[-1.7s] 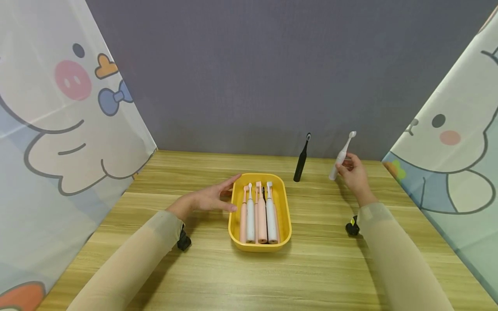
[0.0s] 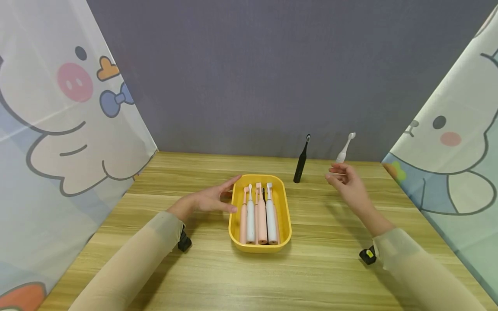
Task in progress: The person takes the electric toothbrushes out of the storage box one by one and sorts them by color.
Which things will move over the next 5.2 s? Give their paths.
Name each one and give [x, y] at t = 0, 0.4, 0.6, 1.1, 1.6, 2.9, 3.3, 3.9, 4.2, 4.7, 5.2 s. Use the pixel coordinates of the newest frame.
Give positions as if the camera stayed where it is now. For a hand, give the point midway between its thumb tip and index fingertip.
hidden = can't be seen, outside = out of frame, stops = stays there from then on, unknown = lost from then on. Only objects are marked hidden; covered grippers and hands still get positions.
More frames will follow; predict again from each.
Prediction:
right hand: [332, 171] [313, 176] [301, 176] [277, 177] [257, 183] [244, 202] [244, 202] [244, 201] [244, 199] stops

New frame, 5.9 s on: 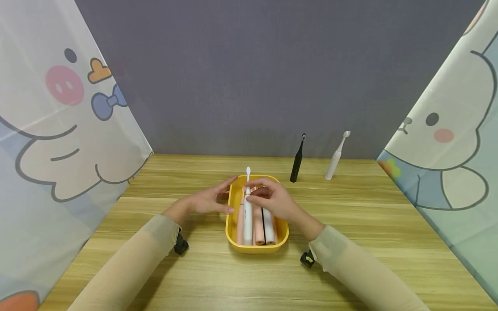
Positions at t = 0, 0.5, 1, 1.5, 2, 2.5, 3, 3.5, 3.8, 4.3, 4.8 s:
white electric toothbrush: [248, 208] [248, 208] [249, 208] [247, 207] [249, 207] [261, 191] [270, 186] [276, 185] [280, 181] [287, 178] [297, 177]
right hand: [246, 195] [248, 196] [245, 203] [243, 210] [245, 206] [258, 193] [267, 190] [274, 187] [278, 185] [284, 182] [295, 180]

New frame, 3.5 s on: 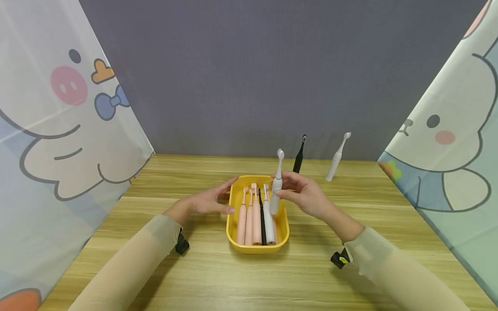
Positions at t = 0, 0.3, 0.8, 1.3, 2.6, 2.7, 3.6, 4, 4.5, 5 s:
white electric toothbrush: [277, 185] [281, 181] [288, 178] [298, 177] [333, 176] [336, 175] [347, 163] stops
right hand: [275, 187] [279, 185] [285, 182] [296, 181] [334, 176] [338, 174] [351, 162] stops

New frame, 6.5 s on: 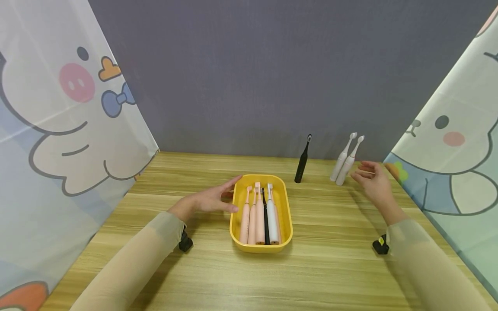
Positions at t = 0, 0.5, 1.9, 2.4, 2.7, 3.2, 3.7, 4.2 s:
right hand: [361, 168] [345, 180] [286, 178] [268, 180] [261, 184] [257, 192] [255, 200] [255, 202]

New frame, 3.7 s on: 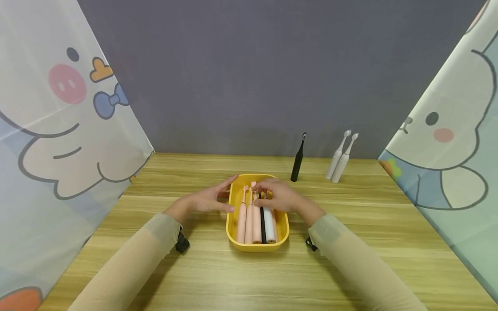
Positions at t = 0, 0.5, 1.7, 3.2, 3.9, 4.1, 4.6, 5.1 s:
pink electric toothbrush: [256, 213] [256, 213] [255, 210] [258, 207] [258, 208] [256, 207] [259, 204] [273, 184]
right hand: [251, 199] [251, 202] [249, 196] [258, 195] [255, 211] [253, 212] [256, 206] [270, 184]

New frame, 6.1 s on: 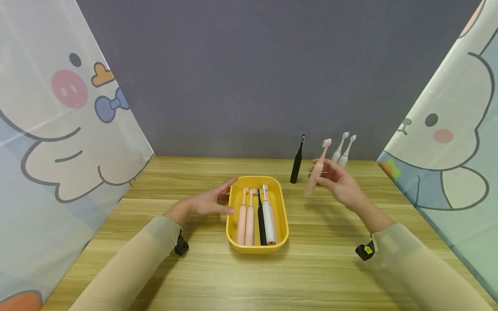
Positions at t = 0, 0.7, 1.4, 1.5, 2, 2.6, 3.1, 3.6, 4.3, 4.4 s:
pink electric toothbrush: [317, 169] [354, 175] [377, 173] [380, 174] [385, 174] stops
right hand: [315, 171] [353, 176] [377, 171] [381, 171] [385, 171] [386, 172] [386, 173] [386, 174] [397, 180] [398, 181]

